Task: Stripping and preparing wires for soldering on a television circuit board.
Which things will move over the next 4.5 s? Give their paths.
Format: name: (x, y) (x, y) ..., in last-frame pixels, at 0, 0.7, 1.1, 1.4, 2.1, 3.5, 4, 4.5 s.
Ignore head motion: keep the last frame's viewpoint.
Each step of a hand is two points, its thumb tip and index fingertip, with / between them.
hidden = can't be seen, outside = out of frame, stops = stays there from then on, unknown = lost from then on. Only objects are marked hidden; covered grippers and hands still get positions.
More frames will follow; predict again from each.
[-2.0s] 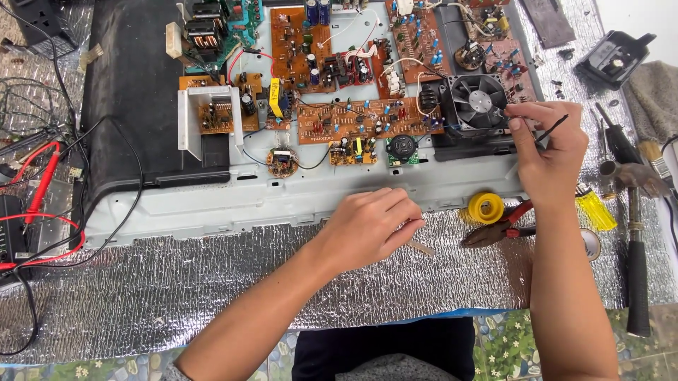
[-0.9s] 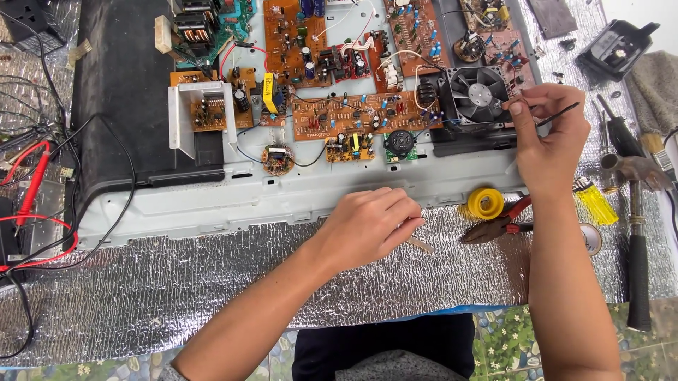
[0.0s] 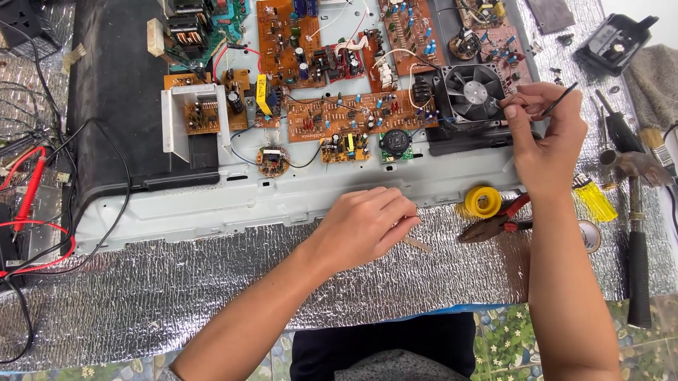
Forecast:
short thin wire piece: (501, 102) (451, 165) (421, 202) (415, 201) (414, 197) (415, 208) (419, 202) (416, 203)
left hand: (415, 221)/(410, 219) (412, 211)/(410, 207) (407, 203)/(404, 209) (401, 196)/(395, 208) (407, 190)/(411, 194) (408, 212)/(399, 225) (406, 211)/(396, 225) (401, 211)/(394, 224)
right hand: (512, 104)/(527, 89) (511, 205)/(477, 182) (434, 193)/(434, 198) (428, 197)/(430, 203) (420, 197)/(417, 203) (417, 202)/(417, 210) (428, 194)/(428, 201) (425, 194)/(426, 201)

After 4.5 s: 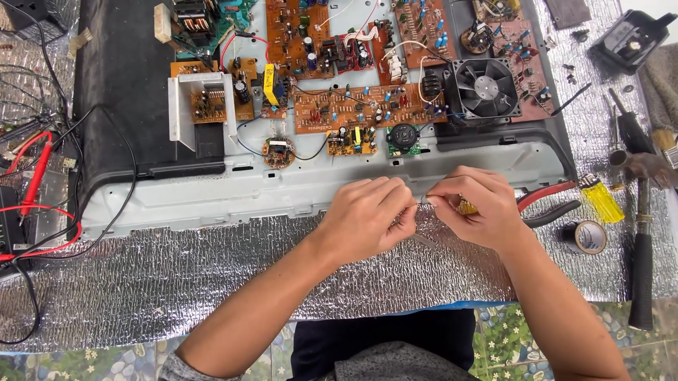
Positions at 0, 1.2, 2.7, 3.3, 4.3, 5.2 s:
left hand: (406, 205)/(398, 218) (410, 198)/(413, 203) (410, 195)/(418, 174) (414, 199)/(420, 177) stops
right hand: (431, 189)/(432, 196) (440, 185)/(440, 190) (619, 127)/(593, 136) (565, 110)/(557, 124) (559, 105)/(552, 127) (546, 96)/(549, 126)

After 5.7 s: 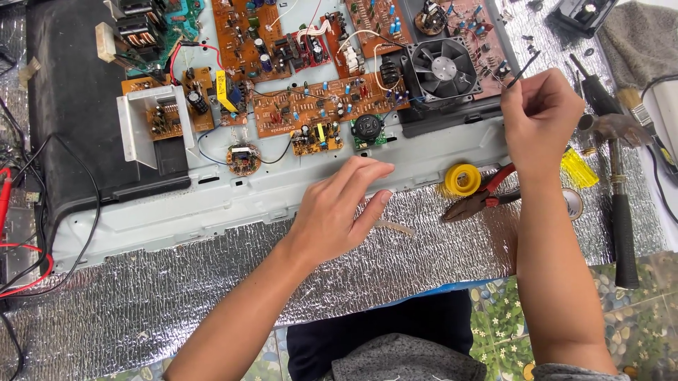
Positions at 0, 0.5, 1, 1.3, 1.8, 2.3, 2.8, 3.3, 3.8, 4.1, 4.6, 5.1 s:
left hand: (387, 193)/(389, 171) (387, 194)/(389, 172) (388, 194)/(390, 171) (388, 194)/(390, 171) (389, 195)/(391, 171) (388, 195)/(391, 174) (390, 196)/(393, 178) (390, 196)/(391, 181) stops
right hand: (509, 78)/(514, 103) (506, 88)/(514, 108) (492, 79)/(508, 106) (521, 72)/(502, 98) (489, 95)/(501, 114) (499, 75)/(507, 96) (477, 82)/(477, 81) (504, 84)/(505, 105) (476, 98)/(478, 104) (475, 98)/(479, 91) (481, 100)/(481, 106) (481, 106)/(480, 110)

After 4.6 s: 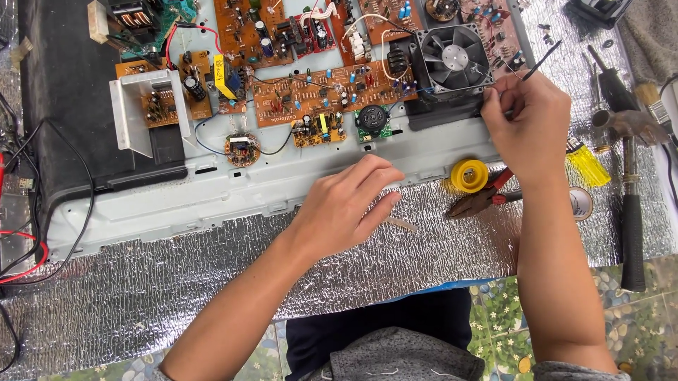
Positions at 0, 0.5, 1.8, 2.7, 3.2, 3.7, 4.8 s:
right hand: (493, 92)/(492, 99) (492, 98)/(492, 103) (495, 68)/(494, 77) (496, 63)/(501, 78) (500, 58)/(500, 72) (511, 55)/(509, 71) (530, 71)/(523, 72)

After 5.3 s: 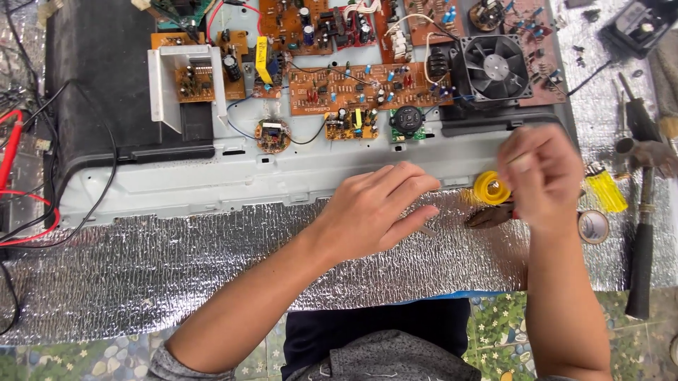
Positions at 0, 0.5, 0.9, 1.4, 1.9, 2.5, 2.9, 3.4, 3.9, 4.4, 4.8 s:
left hand: (436, 211)/(436, 187) (425, 194)/(425, 192) (417, 192)/(410, 203) (425, 190)/(426, 194) (422, 191)/(424, 194) (421, 187)/(424, 189) (419, 187)/(423, 187) (417, 190)/(414, 193) (416, 193)/(411, 204) (414, 193)/(411, 204) (420, 187)/(417, 196)
right hand: (517, 151)/(515, 163) (449, 188)/(444, 192) (428, 192)/(425, 190) (445, 188)/(441, 188) (445, 183)/(443, 188) (440, 182)/(441, 187) (443, 182)/(442, 188) (438, 191)/(437, 195) (436, 188)/(432, 195) (436, 184)/(431, 187) (443, 183)/(440, 195)

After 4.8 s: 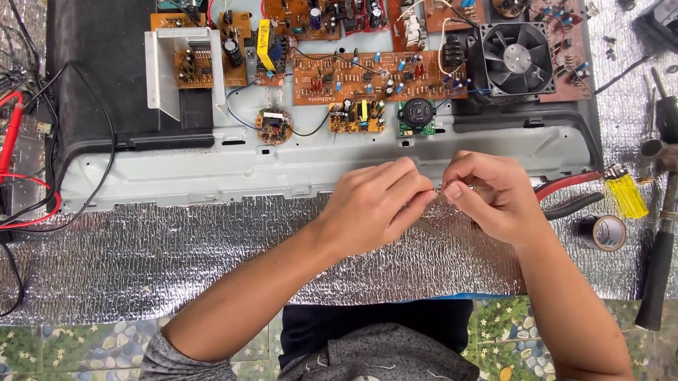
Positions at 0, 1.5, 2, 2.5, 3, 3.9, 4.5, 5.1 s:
short thin wire piece: (439, 190) (436, 186) (443, 189) (435, 195) (432, 216) (431, 192) (435, 202) (433, 196)
left hand: (425, 187)/(421, 197) (422, 186)/(424, 191) (432, 195)/(436, 189) (430, 197)/(418, 203) (426, 224)/(424, 229) (417, 190)/(413, 195) (425, 204)/(425, 218) (426, 195)/(419, 206)
right hand: (450, 183)/(446, 195) (438, 187)/(436, 193) (447, 188)/(440, 195) (433, 192)/(440, 207) (444, 211)/(439, 222) (437, 190)/(439, 201) (447, 201)/(446, 210) (443, 188)/(438, 200)

